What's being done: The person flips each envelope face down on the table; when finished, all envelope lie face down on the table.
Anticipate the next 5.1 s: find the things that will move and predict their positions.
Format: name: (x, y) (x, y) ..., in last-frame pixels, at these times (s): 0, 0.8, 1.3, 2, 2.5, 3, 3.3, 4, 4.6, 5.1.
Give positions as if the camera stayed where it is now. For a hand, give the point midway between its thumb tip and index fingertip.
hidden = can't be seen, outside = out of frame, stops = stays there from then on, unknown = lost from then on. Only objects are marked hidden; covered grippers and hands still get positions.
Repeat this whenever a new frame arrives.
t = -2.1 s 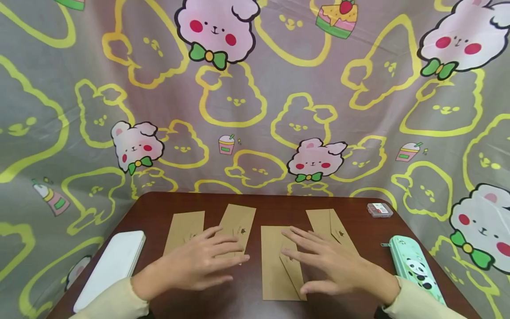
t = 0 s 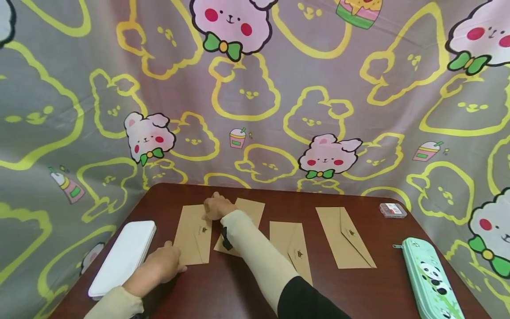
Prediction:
right hand: (203, 214) (210, 209) (213, 206) (205, 197) (201, 194) (201, 193) (201, 193) (203, 196) (206, 208) (206, 205)

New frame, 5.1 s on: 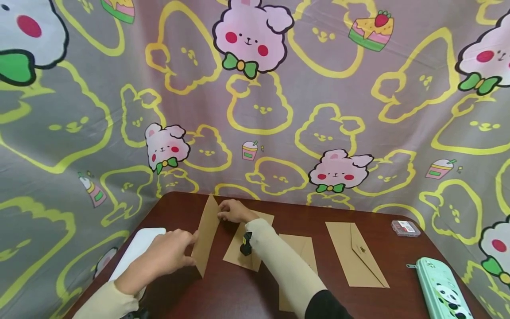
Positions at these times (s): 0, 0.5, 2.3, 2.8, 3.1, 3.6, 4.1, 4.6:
left hand: (197, 253) (180, 261) unknown
right hand: (217, 213) (224, 210) (232, 217) (269, 217) (268, 219) (266, 219) (265, 221) (272, 219)

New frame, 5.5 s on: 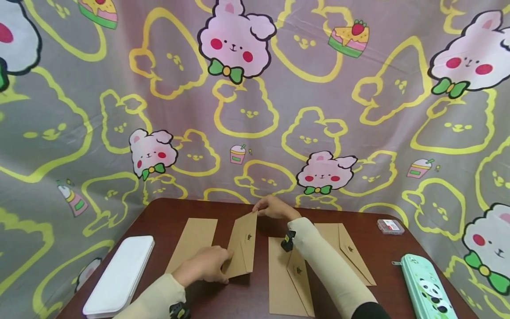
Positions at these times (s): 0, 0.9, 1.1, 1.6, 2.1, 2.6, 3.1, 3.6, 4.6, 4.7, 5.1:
left hand: (228, 274) (240, 270) (241, 268) (240, 254) (243, 252) (242, 254) (240, 256) (239, 255) (222, 257) (222, 261) (216, 278)
right hand: (255, 214) (240, 207) (240, 207) (240, 207) (238, 207) (239, 206) (241, 219) (240, 224) (253, 209) (252, 212) (249, 225)

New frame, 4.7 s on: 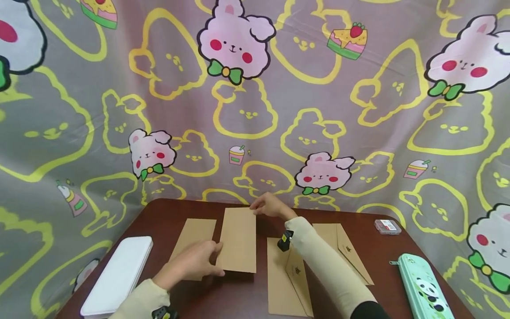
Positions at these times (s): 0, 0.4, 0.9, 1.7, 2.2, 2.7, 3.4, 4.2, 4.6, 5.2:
brown paper envelope: (237, 239) (235, 248) stops
brown paper envelope: (288, 275) (288, 275) (288, 275) (288, 275) (289, 274) (289, 274) (289, 274) (286, 265) (282, 261) (282, 262)
left hand: (221, 262) (215, 278) (214, 281) (273, 291) (283, 300) (281, 304) (280, 304) (282, 292) (284, 292) (284, 283)
right hand: (251, 213) (248, 225) (248, 229) (292, 238) (298, 248) (301, 241) (298, 242) (289, 227) (279, 222) (276, 221)

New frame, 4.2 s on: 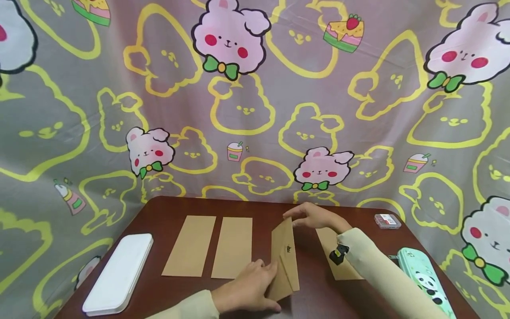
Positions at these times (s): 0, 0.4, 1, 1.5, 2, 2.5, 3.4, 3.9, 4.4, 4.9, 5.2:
brown paper envelope: (284, 261) (280, 257) (279, 257) (280, 258) (280, 258) (281, 253) (285, 244) (281, 246) stops
left hand: (280, 288) (282, 287) (281, 279) (295, 274) (291, 286) (292, 285) (273, 270) (263, 275) (261, 279) (314, 278) (345, 290)
right hand: (287, 223) (277, 218) (275, 217) (274, 218) (275, 217) (278, 232) (295, 215) (289, 222) (286, 229) (327, 219) (338, 224)

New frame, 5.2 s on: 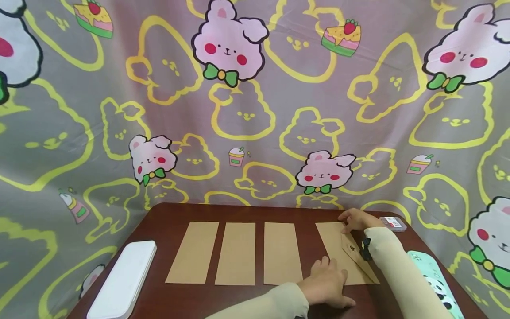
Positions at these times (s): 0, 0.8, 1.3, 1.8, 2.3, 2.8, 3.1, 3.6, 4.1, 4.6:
brown paper envelope: (346, 253) (335, 262) (334, 262) (335, 259) (329, 252) (324, 250) (323, 249) (321, 248) stops
left hand: (350, 295) (325, 294) (320, 295) (322, 293) (325, 276) (326, 274) (327, 264) (340, 272) stops
right hand: (341, 227) (335, 236) (339, 231) (336, 230) (325, 217) (317, 212) (315, 212) (314, 212) (312, 220) (309, 229)

